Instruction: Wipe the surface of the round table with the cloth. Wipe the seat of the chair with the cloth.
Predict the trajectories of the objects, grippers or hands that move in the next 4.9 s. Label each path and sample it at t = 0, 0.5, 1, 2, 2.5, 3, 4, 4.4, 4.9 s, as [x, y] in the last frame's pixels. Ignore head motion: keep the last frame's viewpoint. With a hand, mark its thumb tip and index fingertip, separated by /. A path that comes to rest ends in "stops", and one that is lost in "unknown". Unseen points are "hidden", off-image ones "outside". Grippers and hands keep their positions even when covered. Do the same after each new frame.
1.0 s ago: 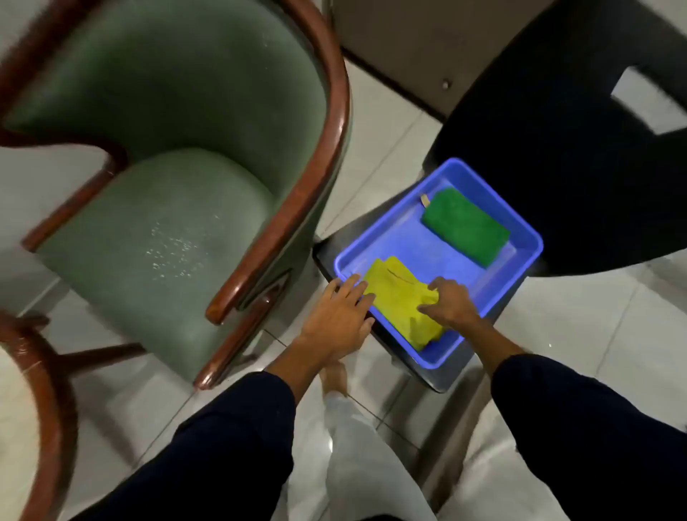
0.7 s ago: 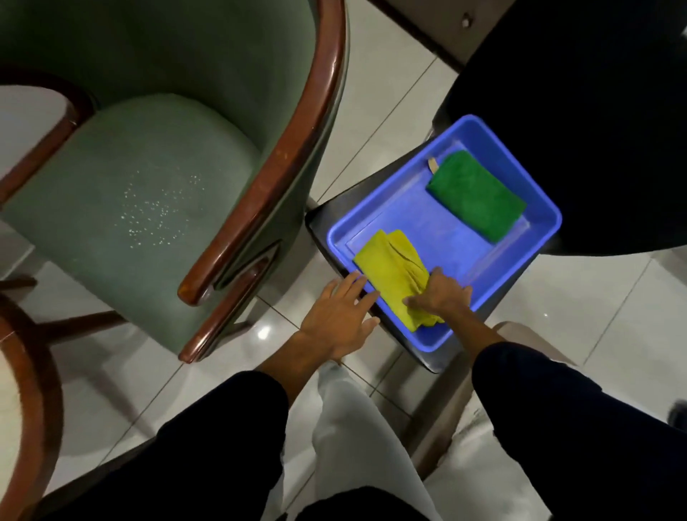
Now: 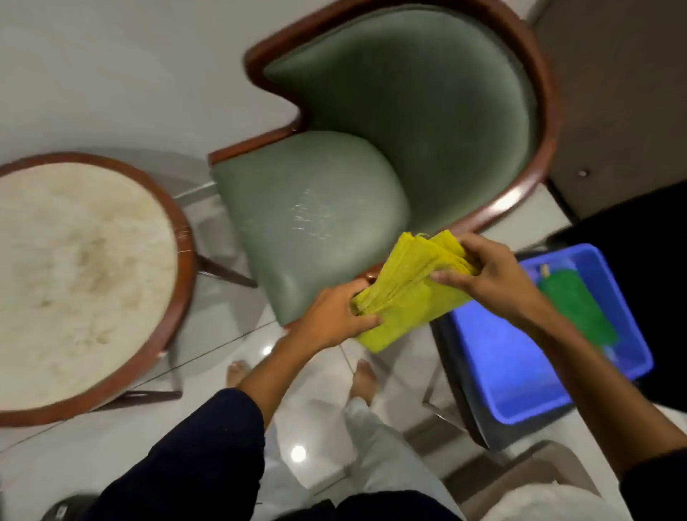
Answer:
yellow cloth: [413, 288] [174, 279] [146, 209] [136, 283] [211, 278] [328, 226] [286, 261] [363, 250] [289, 168]
left hand: [382, 322]/[371, 307] [132, 287]/[136, 285] [83, 279]/[67, 268] [78, 253]/[69, 244] [203, 278]/[208, 264] [256, 213]/[254, 202] [196, 212]/[184, 196] stops
right hand: [431, 281]/[434, 261] [192, 257]/[211, 237] [125, 206]/[149, 183] [154, 281]/[179, 260] [237, 254]/[243, 248] [317, 205]/[346, 199] [273, 277]/[264, 257] [349, 241]/[373, 242] [265, 177]/[278, 162]

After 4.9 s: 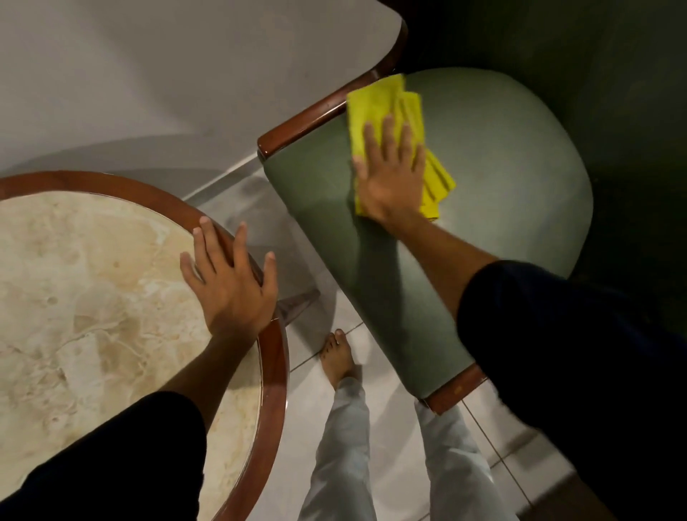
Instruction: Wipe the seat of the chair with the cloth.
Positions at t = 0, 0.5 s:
yellow cloth: [394, 148] [386, 280]
left hand: [265, 254]/[236, 227] [364, 279]/[330, 219]
right hand: [356, 170]/[370, 138] [404, 314]/[444, 278]

